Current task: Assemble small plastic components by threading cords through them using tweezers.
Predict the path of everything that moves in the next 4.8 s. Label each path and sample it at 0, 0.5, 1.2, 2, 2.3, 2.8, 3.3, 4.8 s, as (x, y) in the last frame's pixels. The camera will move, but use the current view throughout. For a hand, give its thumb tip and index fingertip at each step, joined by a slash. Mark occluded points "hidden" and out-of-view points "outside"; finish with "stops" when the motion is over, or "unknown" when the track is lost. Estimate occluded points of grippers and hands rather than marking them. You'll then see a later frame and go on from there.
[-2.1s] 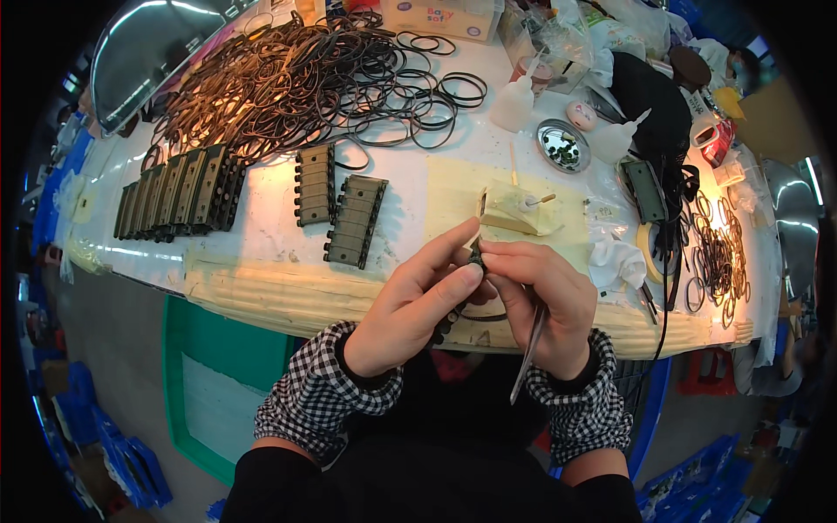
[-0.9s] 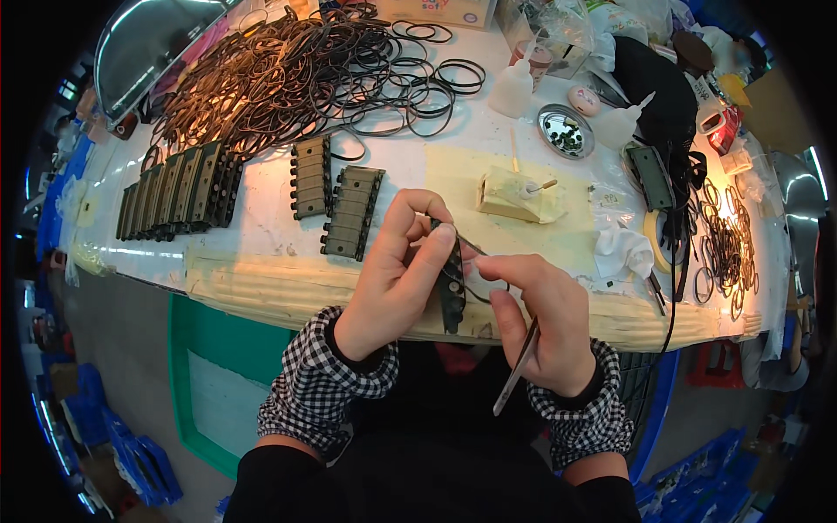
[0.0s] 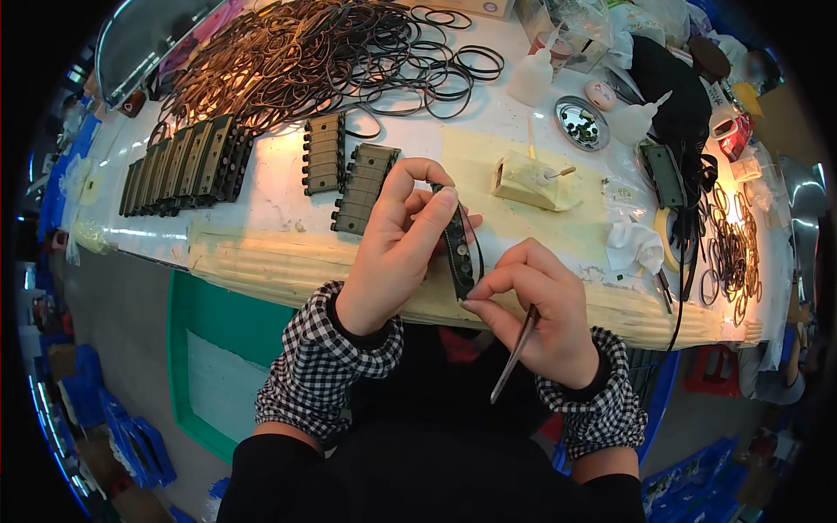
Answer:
metal tweezers: (515, 353) (484, 346) (537, 342) (494, 376) (488, 379) (474, 387) (531, 321) (538, 306)
right hand: (479, 307)/(488, 289) (504, 286)/(482, 271) (478, 303)/(484, 285) (481, 308)/(482, 296) (490, 312)/(484, 298) (483, 324)/(473, 308) (487, 305)/(479, 303) (467, 313)/(468, 315)

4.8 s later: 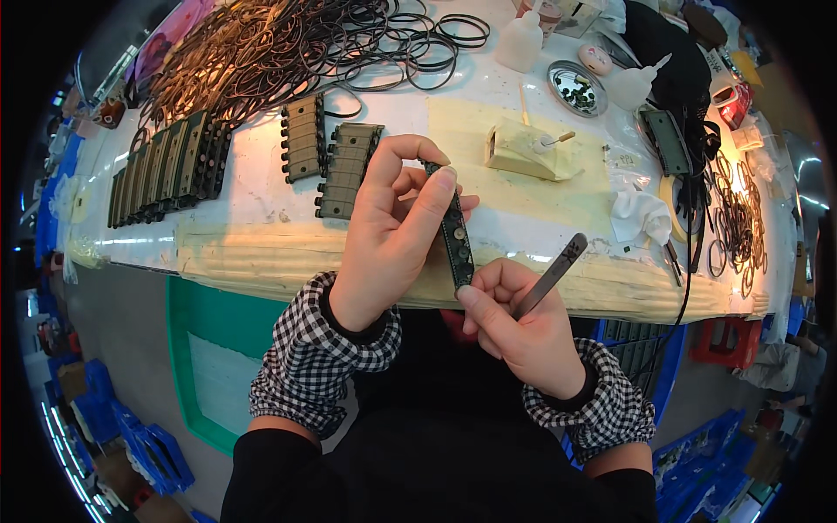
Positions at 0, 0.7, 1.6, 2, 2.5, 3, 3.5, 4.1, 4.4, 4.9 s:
olive green toy tank chassis: (452, 230) (454, 235) (482, 247) (479, 240) (482, 239) (485, 240) (485, 240) (482, 233) (474, 225) (486, 242)
black rubber track loop: (452, 235) (454, 239) (482, 252) (479, 244) (482, 245) (483, 248) (482, 248) (480, 240) (457, 227) (472, 229)
metal tweezers: (543, 284) (544, 295) (709, 246) (615, 206) (629, 212) (597, 202) (599, 203) (611, 194) (582, 188) (579, 248)
thin glue applicator needle: (560, 139) (560, 139) (560, 139) (560, 139) (547, 159) (522, 168) (523, 168) (569, 125) (565, 127) (559, 131)
left hand: (441, 178)/(441, 157) (449, 180)/(442, 162) (488, 209)/(490, 191) (482, 201)/(480, 181) (492, 211)/(491, 170) (504, 215)/(496, 170) (502, 213)/(496, 170) (489, 208)/(483, 154) (463, 184)/(482, 145) (467, 206)/(491, 162)
right hand: (466, 295)/(467, 297) (474, 296)/(469, 299) (727, 199)/(639, 188) (576, 149)/(584, 132) (580, 155)/(583, 146) (558, 145)/(547, 150) (561, 147)/(548, 149) (587, 126)/(599, 124) (562, 148)/(571, 121) (515, 215)/(529, 198)

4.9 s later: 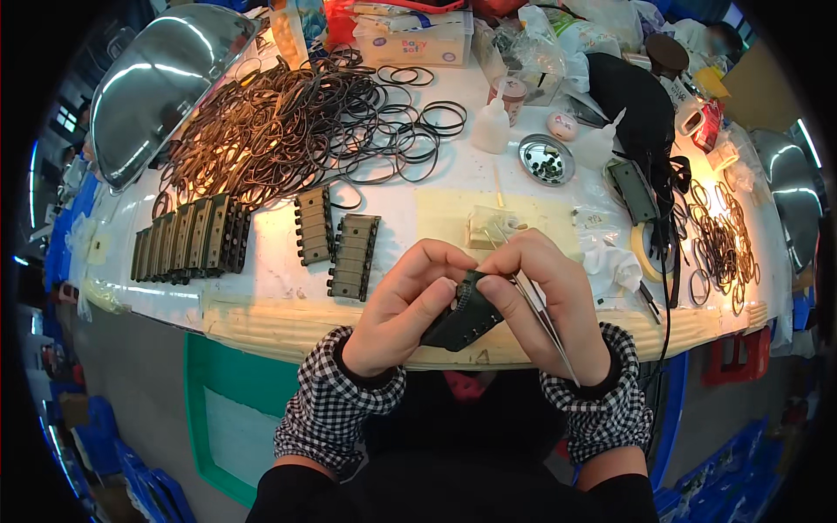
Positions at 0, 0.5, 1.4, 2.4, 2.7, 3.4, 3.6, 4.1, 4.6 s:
olive green toy tank chassis: (463, 314) (454, 292) (453, 294) (461, 291) (457, 288) (460, 290) (459, 291) (459, 291) (433, 284)
black rubber track loop: (452, 303) (448, 280) (457, 297) (462, 294) (457, 294) (459, 296) (459, 297) (458, 296) (404, 278)
metal tweezers: (538, 311) (519, 306) (523, 298) (520, 312) (580, 270) (554, 290) (550, 291) (553, 288) (578, 268)
thin glue applicator needle: (514, 220) (506, 227) (506, 227) (506, 227) (506, 227) (484, 285) (483, 284) (484, 282) (534, 218)
left hand: (446, 287)/(466, 247) (448, 292)/(447, 271) (460, 301)/(450, 280) (462, 301)/(455, 282) (451, 302)/(445, 286) (453, 304)/(449, 286) (452, 304)/(448, 285) (453, 302)/(447, 286) (418, 281)/(409, 268)
right hand: (484, 291)/(493, 277) (473, 275)/(485, 267) (479, 285)/(484, 272) (484, 291)/(483, 268) (547, 229)/(551, 214) (505, 262)/(506, 260) (502, 263)/(506, 263) (508, 256)/(512, 256) (545, 220)/(557, 215)

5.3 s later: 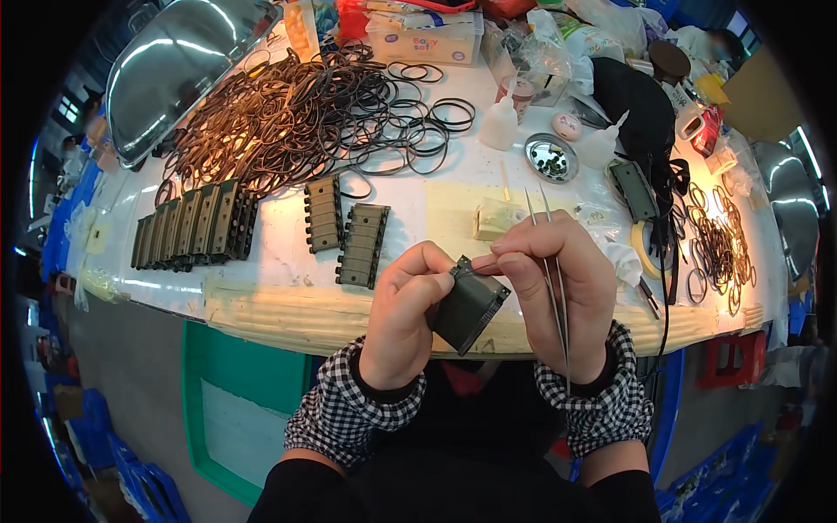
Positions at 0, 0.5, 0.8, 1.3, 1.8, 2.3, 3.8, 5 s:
olive green toy tank chassis: (467, 306) (469, 307) (469, 307) (453, 281) (469, 291) (471, 293) (424, 280) (448, 282)
black rubber track loop: (446, 288) (447, 288) (446, 289) (450, 286) (466, 297) (473, 297) (437, 285) (476, 274)
metal tweezers: (555, 288) (554, 287) (554, 286) (559, 252) (538, 314) (531, 315) (554, 295) (514, 334)
thin glue applicator needle: (489, 264) (490, 264) (490, 263) (526, 211) stops
left hand: (441, 275)/(448, 280) (445, 278)/(453, 278) (445, 279)/(453, 279) (451, 294)/(441, 275) (468, 297)/(461, 281) (468, 309)/(464, 292) (423, 296)/(412, 287) (450, 295)/(450, 276)

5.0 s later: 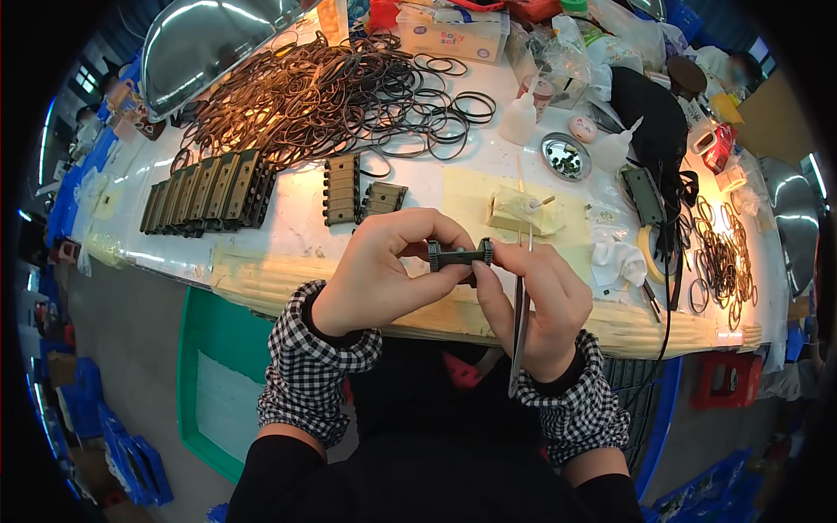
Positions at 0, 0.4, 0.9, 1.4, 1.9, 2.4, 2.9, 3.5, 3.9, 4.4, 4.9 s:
olive green toy tank chassis: (459, 259) (459, 266) (462, 285) (488, 269) (503, 273) (487, 263) (494, 271) (483, 291) (470, 305) (176, 230) (163, 203)
black rubber track loop: (487, 254) (483, 258) (486, 281) (515, 258) (534, 261) (516, 263) (526, 256) (513, 265) hidden hidden hidden
metal tweezers: (521, 314) (521, 312) (552, 307) (545, 296) (561, 305) (535, 313) (559, 301) (557, 300) (477, 325) (507, 338) (503, 323)
left hand: (459, 273)/(461, 254) (460, 274)/(463, 252) (468, 288)/(468, 265) (477, 265)/(458, 219) (478, 278)/(477, 235) (461, 266)/(457, 230) (457, 252)/(462, 224) (440, 242)/(465, 234) (426, 254)/(470, 255) (173, 220)/(176, 203) (171, 197)/(159, 188)
right hand: (484, 267)/(500, 244) (487, 268)/(499, 242) (499, 275)/(499, 240) (496, 268)/(501, 236) (507, 268)/(507, 240) (495, 269)/(507, 239) (502, 260)/(501, 236) (494, 268)/(483, 248) (470, 332)/(446, 323) (464, 337)/(475, 298) (470, 307)/(474, 280)

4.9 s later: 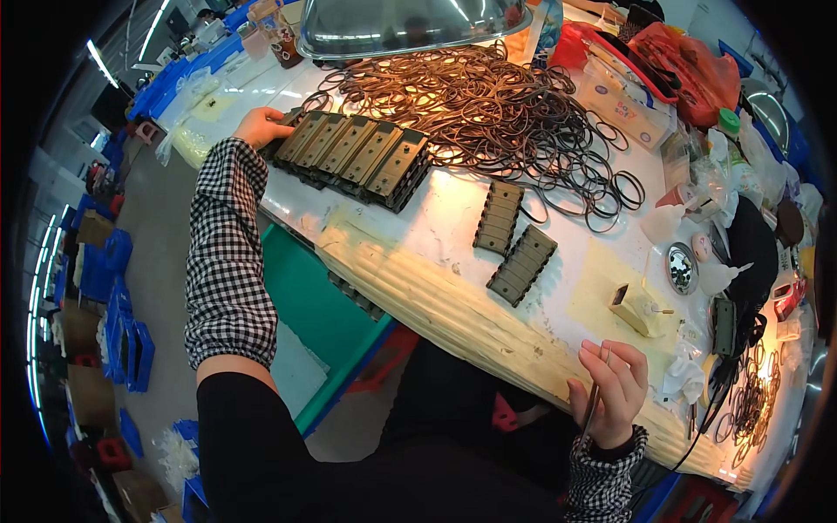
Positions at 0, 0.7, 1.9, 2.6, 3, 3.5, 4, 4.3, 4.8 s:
metal tweezers: (592, 399) (589, 400) (685, 467) (773, 413) (774, 406) (709, 388) (697, 382) (692, 387) (684, 392)
olive green toy tank chassis: (498, 217) (498, 217) (497, 193) (443, 224) (513, 279) (603, 389) (584, 366) (585, 369) (581, 374)
black rubber track loop: hidden hidden hidden hidden hidden (660, 386) (641, 360) (637, 372) (632, 376)
left hand: (291, 132)/(279, 117) (280, 124)/(278, 119) (502, 196)/(481, 135) (418, 200)/(457, 184) (506, 271)/(506, 223) (599, 424)/(633, 387) (580, 392)/(612, 349) (586, 399)/(616, 346) (570, 405)/(615, 358)
right hand: (571, 374)/(586, 354) (571, 370)/(583, 350) (696, 446)/(687, 370) (774, 402)/(772, 411) (775, 401)/(777, 402) (684, 374)/(665, 378) (668, 369)/(655, 350) (664, 368)/(648, 367) (656, 376)/(647, 362)

